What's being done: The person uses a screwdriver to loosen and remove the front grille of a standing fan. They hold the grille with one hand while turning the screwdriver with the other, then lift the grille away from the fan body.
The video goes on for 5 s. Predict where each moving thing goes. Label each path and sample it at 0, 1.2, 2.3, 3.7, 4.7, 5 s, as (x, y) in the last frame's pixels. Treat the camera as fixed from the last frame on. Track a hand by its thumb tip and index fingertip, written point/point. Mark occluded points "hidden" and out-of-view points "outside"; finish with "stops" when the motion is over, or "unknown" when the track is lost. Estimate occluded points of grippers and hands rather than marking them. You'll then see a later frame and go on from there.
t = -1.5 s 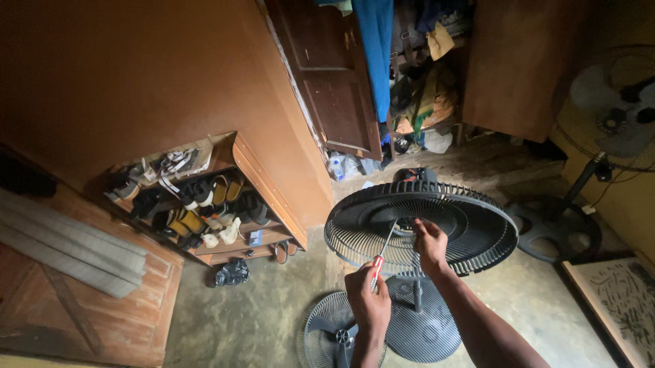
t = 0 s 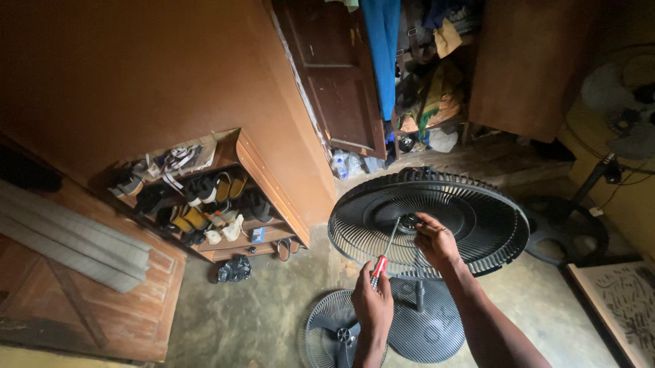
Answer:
red-handled screwdriver: (383, 259) (384, 263) (390, 275) stops
left hand: (382, 273)/(370, 262) (389, 283)/(378, 269) (372, 279)/(369, 271) (384, 290)/(383, 275) (383, 291)/(382, 276) (379, 288)/(387, 277)

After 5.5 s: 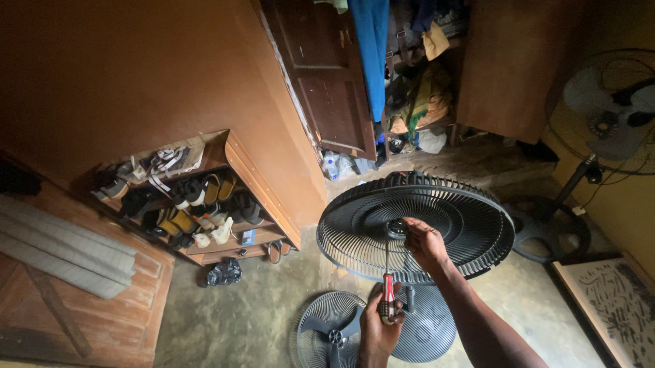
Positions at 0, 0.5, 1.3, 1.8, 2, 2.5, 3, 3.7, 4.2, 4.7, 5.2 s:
red-handled screwdriver: (388, 277) (397, 275) (381, 273) stops
left hand: (379, 292)/(387, 282) (392, 293)/(400, 280) (382, 290)/(376, 276) (378, 285)/(374, 271) (378, 284)/(374, 270) (380, 288)/(376, 272) (379, 289)/(374, 273) (378, 287)/(375, 270) (379, 286)/(375, 271) (377, 288)/(373, 273) (368, 287)/(373, 275)

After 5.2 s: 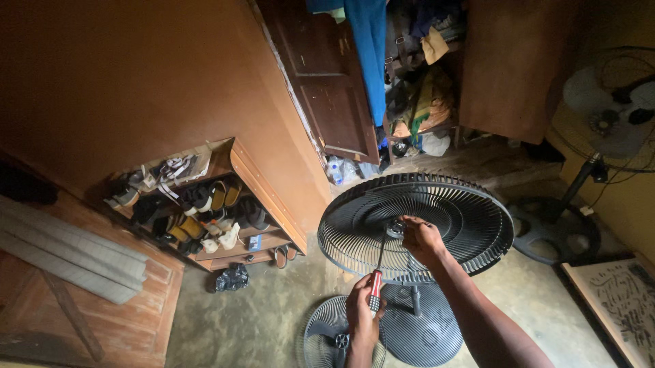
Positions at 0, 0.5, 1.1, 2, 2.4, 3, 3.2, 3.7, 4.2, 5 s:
red-handled screwdriver: (378, 272) (377, 269) (374, 268) (371, 267) (371, 264) (371, 260) (370, 263) (369, 262) (368, 263) (364, 274)
left hand: (367, 287)/(372, 275) (372, 286)/(359, 275) (365, 282)/(360, 272) (372, 279)/(349, 268) (373, 284)/(363, 268) (373, 281)/(370, 269) (369, 279)/(351, 261) (377, 285)/(355, 263) (376, 283)/(352, 265) (362, 292)/(353, 279)

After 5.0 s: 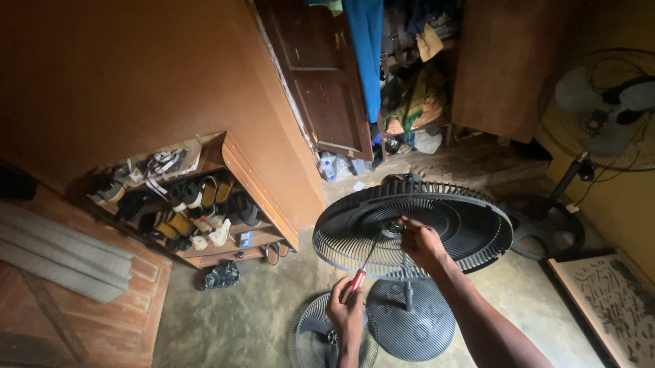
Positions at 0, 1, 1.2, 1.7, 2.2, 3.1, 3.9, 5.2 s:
red-handled screwdriver: (361, 272) (367, 278) (367, 279) (376, 279) (374, 279) (370, 283) (373, 289) (383, 311)
black fan grille with wide rim: (411, 229) (416, 235) (418, 238) (423, 241) (418, 240) (418, 241) (415, 243) (410, 242)
left hand: (359, 290)/(350, 278) (363, 294)/(356, 285) (364, 294)/(359, 286) (373, 295)/(369, 289) (371, 294)/(368, 288) (366, 299)/(365, 291) (363, 304)/(367, 300) (386, 329)/(377, 318)
right hand: (408, 218)/(402, 223) (409, 225)/(404, 231) (411, 228)/(403, 232) (418, 231)/(417, 237) (412, 232)/(412, 238) (413, 236)/(413, 240) (413, 240)/(411, 244) (405, 254)/(408, 265)

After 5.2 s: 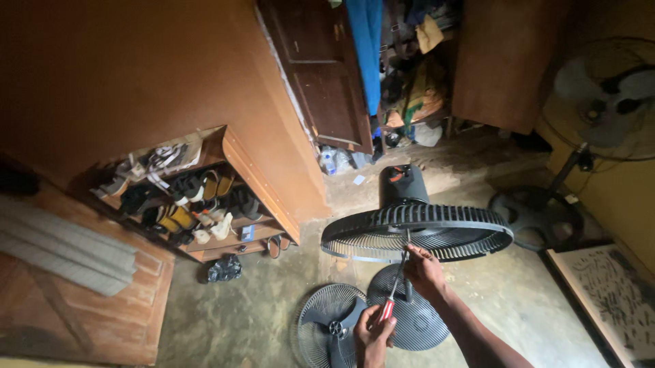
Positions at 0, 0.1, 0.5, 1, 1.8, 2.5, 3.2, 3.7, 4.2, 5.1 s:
red-handled screwdriver: (390, 301) (391, 303) (387, 321) (383, 325) (386, 323) (386, 320) (391, 311) (396, 277) stops
black fan grille with wide rim: (416, 233) (416, 233) (416, 233) (416, 230) (409, 220) (409, 218) (410, 216) (408, 218) stops
left hand: (394, 318)/(384, 308) (392, 321)/(385, 310) (384, 342)/(382, 329) (379, 346)/(378, 332) (381, 342)/(380, 329) (381, 340)/(381, 326) (389, 327)/(386, 316) (396, 292)/(391, 287) (396, 288)/(389, 283) (398, 286)/(392, 282)
right hand: (411, 245)/(414, 255) (415, 250)/(416, 259) (496, 257)/(500, 264) (491, 226)/(501, 200) (482, 196)/(488, 190) (474, 192)/(484, 185) (471, 188)/(478, 180) (465, 190)/(476, 181) stops

